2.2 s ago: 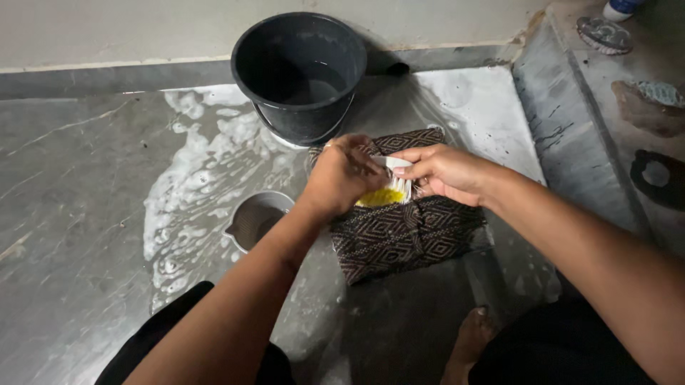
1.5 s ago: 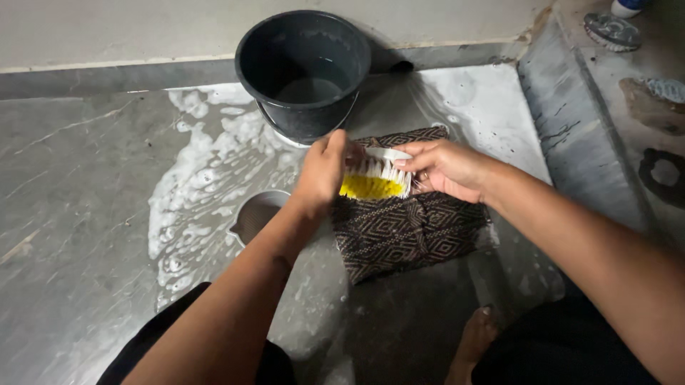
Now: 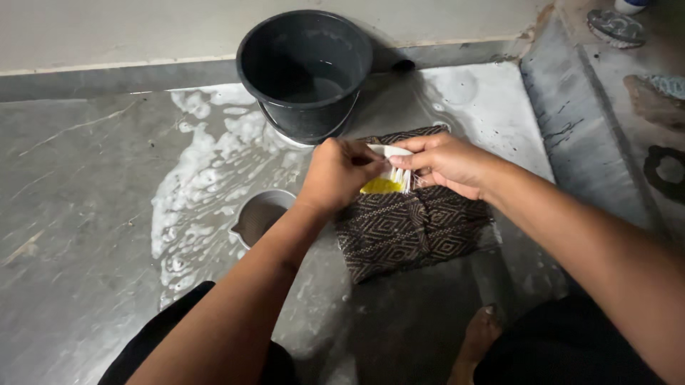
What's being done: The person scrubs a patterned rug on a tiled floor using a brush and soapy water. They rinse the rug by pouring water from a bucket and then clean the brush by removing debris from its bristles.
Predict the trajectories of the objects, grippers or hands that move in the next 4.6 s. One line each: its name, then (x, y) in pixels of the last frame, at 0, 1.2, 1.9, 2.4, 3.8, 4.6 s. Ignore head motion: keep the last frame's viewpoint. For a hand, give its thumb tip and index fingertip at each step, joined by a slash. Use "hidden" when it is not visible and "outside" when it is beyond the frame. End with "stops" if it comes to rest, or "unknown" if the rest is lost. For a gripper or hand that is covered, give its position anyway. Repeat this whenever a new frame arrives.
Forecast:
white oval scrub brush with yellow bristles: (381, 173) (389, 173) (381, 170) (404, 155) (404, 143) (393, 144)
left hand: (381, 167)/(376, 163) (387, 170)/(391, 161) (364, 138)/(361, 151) (343, 137)/(332, 148) (349, 125)/(344, 136) (370, 152)/(363, 150)
right hand: (397, 158)/(384, 153) (410, 155)/(390, 149) (410, 150)/(394, 150) (439, 126)/(416, 149) (440, 114)/(415, 143) (425, 113)/(406, 141)

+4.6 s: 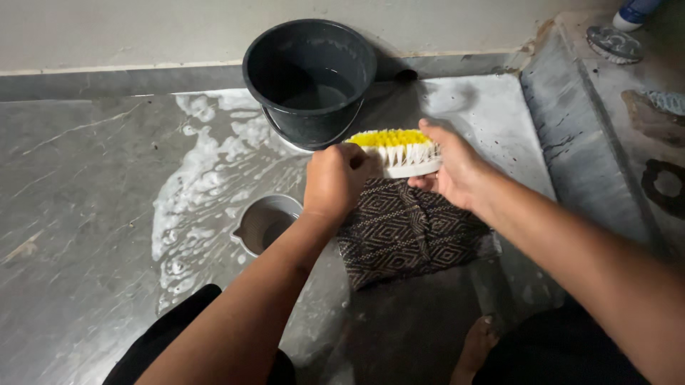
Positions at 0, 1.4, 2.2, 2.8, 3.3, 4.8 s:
white oval scrub brush with yellow bristles: (394, 153) (404, 149) (396, 149) (404, 143) stops
left hand: (371, 160)/(364, 158) (373, 158)/(370, 156) (367, 156)/(355, 153) (355, 139)/(361, 143) (374, 145)/(375, 137) (350, 140)/(356, 144)
right hand: (425, 123)/(406, 150) (444, 123)/(421, 145) (435, 126)/(408, 149) (447, 125)/(418, 144) (452, 122)/(424, 140) (450, 122)/(430, 141)

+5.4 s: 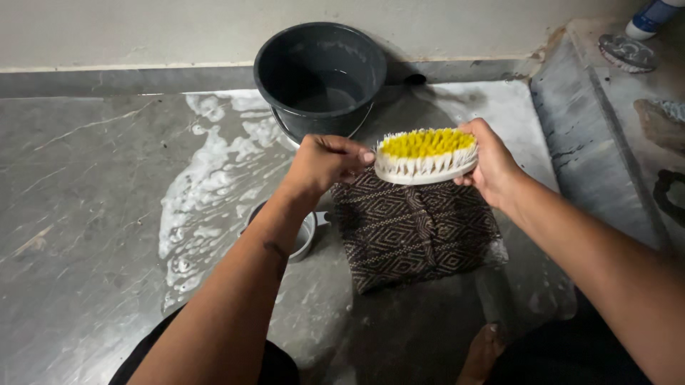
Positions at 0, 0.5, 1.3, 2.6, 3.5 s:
white oval scrub brush with yellow bristles: (426, 156) (426, 160) (420, 167) (408, 174) (401, 250)
left hand: (370, 157)/(369, 154) (368, 165)/(379, 160) (378, 165)/(369, 167) (368, 168)/(369, 168) (365, 179)/(362, 146)
right hand: (466, 126)/(446, 146) (462, 130)/(443, 137) (455, 137)/(435, 143) (438, 148)/(418, 148) (386, 195)/(379, 191)

